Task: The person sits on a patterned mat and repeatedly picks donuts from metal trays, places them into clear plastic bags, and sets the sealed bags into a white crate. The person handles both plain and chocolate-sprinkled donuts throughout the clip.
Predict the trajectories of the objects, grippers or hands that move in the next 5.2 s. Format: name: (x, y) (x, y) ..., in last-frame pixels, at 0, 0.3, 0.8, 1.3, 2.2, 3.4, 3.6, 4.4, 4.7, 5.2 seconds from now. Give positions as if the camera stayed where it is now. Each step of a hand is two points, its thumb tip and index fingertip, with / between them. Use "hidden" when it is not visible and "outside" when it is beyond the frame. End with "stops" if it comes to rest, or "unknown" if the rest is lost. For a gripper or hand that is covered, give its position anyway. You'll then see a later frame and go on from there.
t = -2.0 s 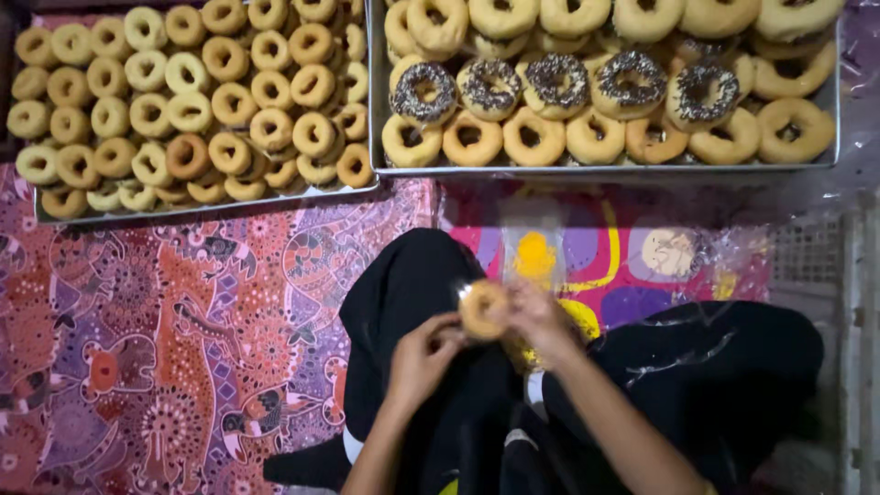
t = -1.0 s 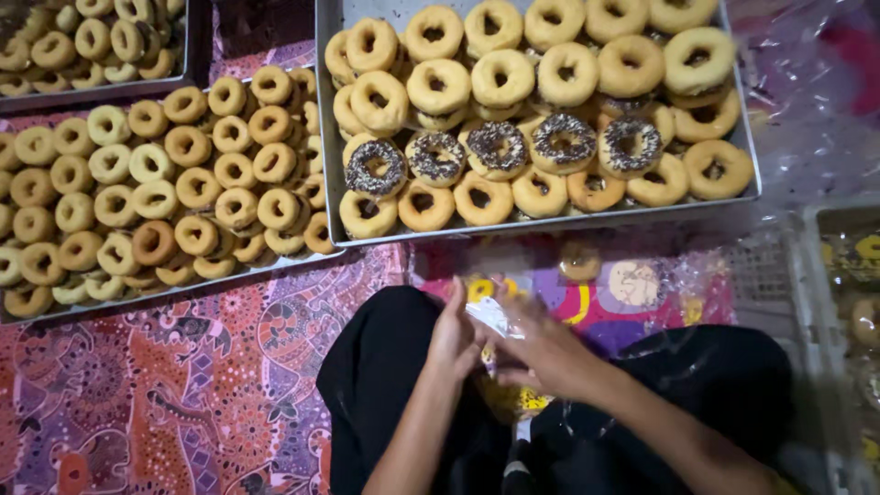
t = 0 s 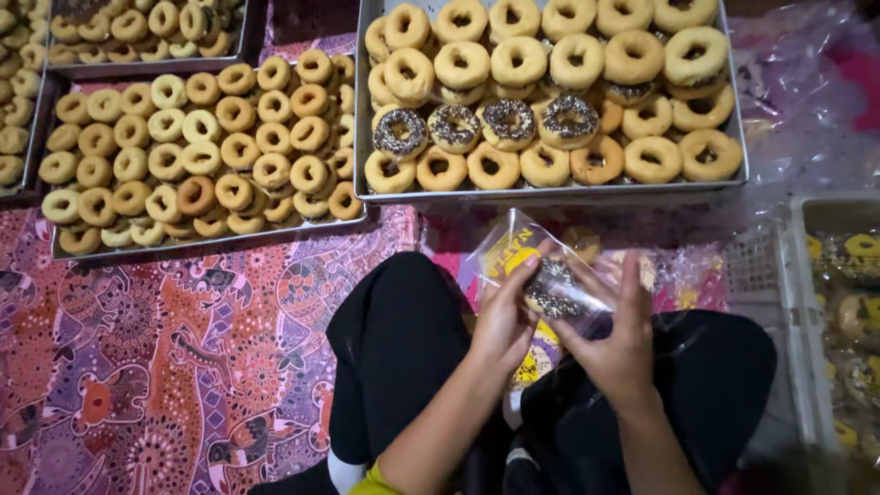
chocolate-sprinkled donut: (558, 289) (542, 276) (569, 337) (563, 394) (529, 276) (586, 244) stops
chocolate-sprinkled donut: (569, 120) (569, 120) (569, 120) (569, 120) (569, 120) (569, 120) (567, 188) (531, 250) (567, 311) (550, 380)
clear bag with yellow logo: (529, 268) (530, 272) (569, 335) (563, 394) (528, 275) (588, 243) stops
clear bag with yellow logo: hidden hidden hidden hidden hidden (463, 251) (477, 237) (528, 248) (567, 311) (550, 380)
left hand: (529, 263)/(548, 248) (526, 253)/(542, 241) (549, 309)/(568, 308) (566, 386)/(578, 389) (469, 335)/(455, 296) (442, 246)/(468, 239) (451, 231)/(479, 222) (548, 263)/(548, 258) (558, 312)/(542, 273) (541, 370)/(549, 363)
right hand: (547, 318)/(634, 250) (559, 318)/(636, 249) (601, 335)/(588, 312) (552, 424)/(547, 403) (541, 273)/(545, 268) (549, 168)/(614, 87) (560, 220)/(620, 143) (561, 299)/(618, 241) (582, 288)/(578, 276) (652, 310)/(656, 278)

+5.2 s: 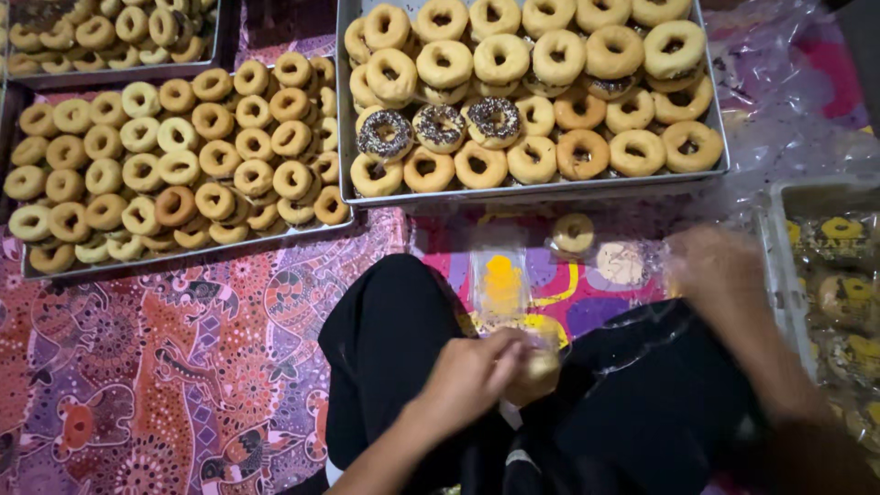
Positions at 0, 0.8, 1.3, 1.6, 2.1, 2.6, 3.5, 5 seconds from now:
chocolate-sprinkled donut: (533, 368) (419, 333) (569, 231) (560, 248) (509, 261) (616, 429) outside hidden
clear bag with yellow logo: (533, 368) (419, 334) (569, 231) (559, 248) (511, 261) (614, 437) outside hidden
left hand: (524, 359)/(532, 352) (396, 350)/(392, 343) (546, 220)/(543, 219) (552, 236)/(538, 239) (481, 258)/(482, 232) (559, 381)/(609, 391) (528, 348)/(550, 350) (485, 290)/(465, 247)
right hand: (631, 294)/(634, 262) (446, 336)/(447, 338) (572, 238)/(594, 232) (571, 247)/(573, 236) (594, 292)/(598, 262) (655, 490)/(642, 435) outside (473, 251)/(472, 241)

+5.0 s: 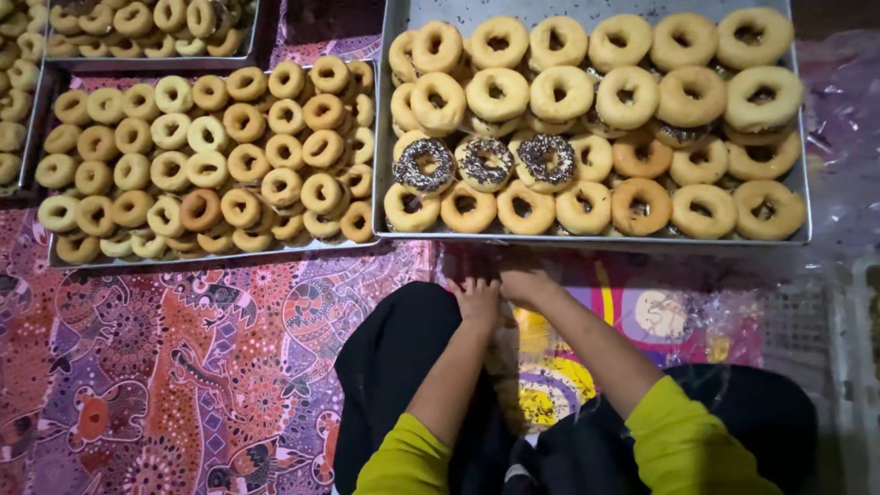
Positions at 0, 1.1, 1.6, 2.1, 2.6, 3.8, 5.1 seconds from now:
chocolate-sprinkled donut: (546, 159) (579, 301) (593, 350) (563, 322) (593, 489) (435, 370) (613, 288)
clear bag with yellow logo: hidden (487, 290) (564, 340) (563, 328) outside (434, 372) (613, 288)
left hand: (511, 327)/(496, 278) (464, 271)/(495, 260) (574, 327)/(590, 303) (569, 327)/(586, 316) (601, 449)/(610, 433) (421, 394)/(412, 378) (492, 294)/(460, 268)
right hand: (504, 285)/(504, 273) (575, 339)/(674, 260) (591, 390)/(714, 334) (621, 382)/(644, 359) (628, 428)/(631, 406) (466, 372)/(475, 361) (508, 340)/(515, 287)

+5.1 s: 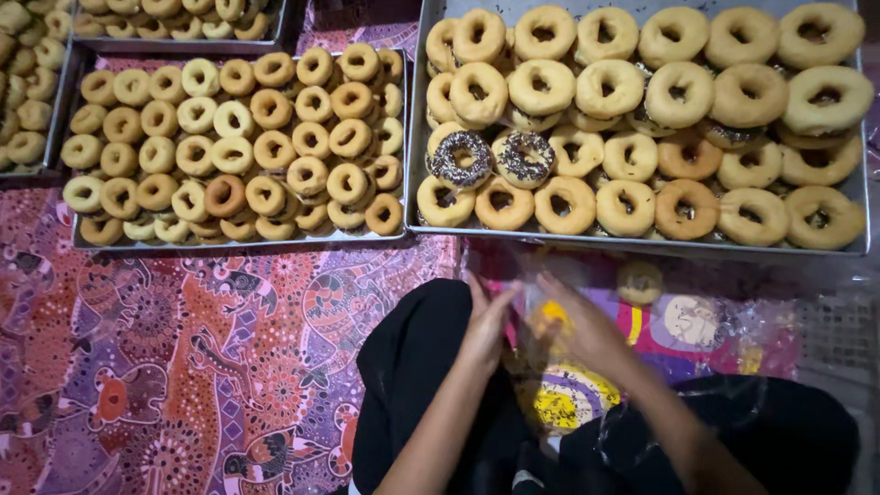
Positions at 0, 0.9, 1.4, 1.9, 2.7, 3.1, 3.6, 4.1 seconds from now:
chocolate-sprinkled donut: (525, 157) (617, 367) (575, 339) (647, 469) (537, 385) (460, 352) (555, 320) (641, 290)
clear bag with yellow logo: (539, 313) (545, 310) (568, 326) (642, 461) (536, 380) (460, 355) (555, 321) (641, 290)
left hand: (514, 289)/(481, 263) (519, 303)/(557, 291) (610, 337)/(598, 315) (638, 439)/(644, 419) (499, 379)/(503, 372) (445, 383)/(440, 374) (539, 329)/(523, 283) (525, 289)/(504, 268)
right hand: (531, 335)/(539, 283) (613, 398)/(707, 331) (659, 406)/(704, 381) (676, 455)/(666, 424) (566, 364)/(556, 355) (491, 368)/(495, 360) (612, 288)/(628, 281) (533, 299)/(533, 294)

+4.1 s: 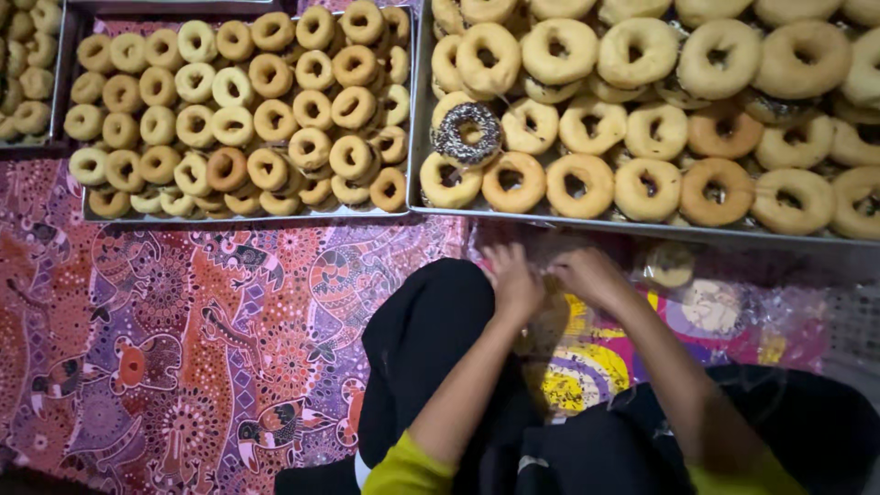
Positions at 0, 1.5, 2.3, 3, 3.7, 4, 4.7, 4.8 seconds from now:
chocolate-sprinkled donut: (467, 133) (562, 328) outside (523, 393) (681, 291) (633, 289) outside outside
clear bag with yellow logo: hidden (554, 310) outside (521, 382) (679, 289) (629, 287) outside outside
left hand: (542, 266)/(520, 244) (574, 319)/(587, 310) (622, 481)/(633, 465) (476, 393)/(483, 393) (649, 290)/(648, 273) (627, 290)/(589, 264) outside outside/(651, 482)
right hand: (548, 279)/(549, 272) (653, 399)/(694, 347) (750, 421)/(776, 382) (559, 391)/(554, 380) (685, 308)/(698, 295) (680, 308)/(668, 297) outside outside

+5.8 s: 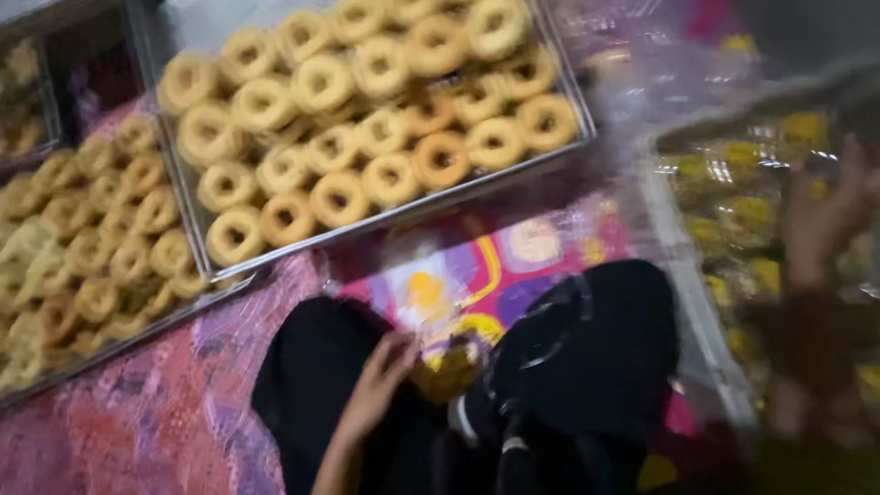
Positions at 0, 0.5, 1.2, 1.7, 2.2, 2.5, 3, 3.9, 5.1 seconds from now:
pale donut with sprinkled side: (496, 25) (496, 25) (496, 25) (477, 78) (413, 296) (388, 299) (424, 399) (265, 377) (439, 244)
clear bag with yellow logo: hidden hidden (257, 325) (306, 287) (362, 286) (363, 310) (398, 421) (249, 389) (439, 244)
left hand: (409, 358)/(411, 342) (395, 304)/(369, 271) (265, 325)/(285, 307) (300, 293)/(327, 275) (374, 292)/(364, 266) (384, 305)/(389, 287) (399, 377)/(409, 364) (256, 417)/(260, 413) (376, 280)/(338, 273)
right hand: (778, 169)/(805, 147) (381, 278)/(377, 264) (441, 104)/(440, 84) (475, 110)/(464, 80) (442, 295)/(422, 281) (408, 343)/(424, 278) (421, 365)/(416, 349) (344, 361)/(342, 361) (371, 284)/(375, 281)

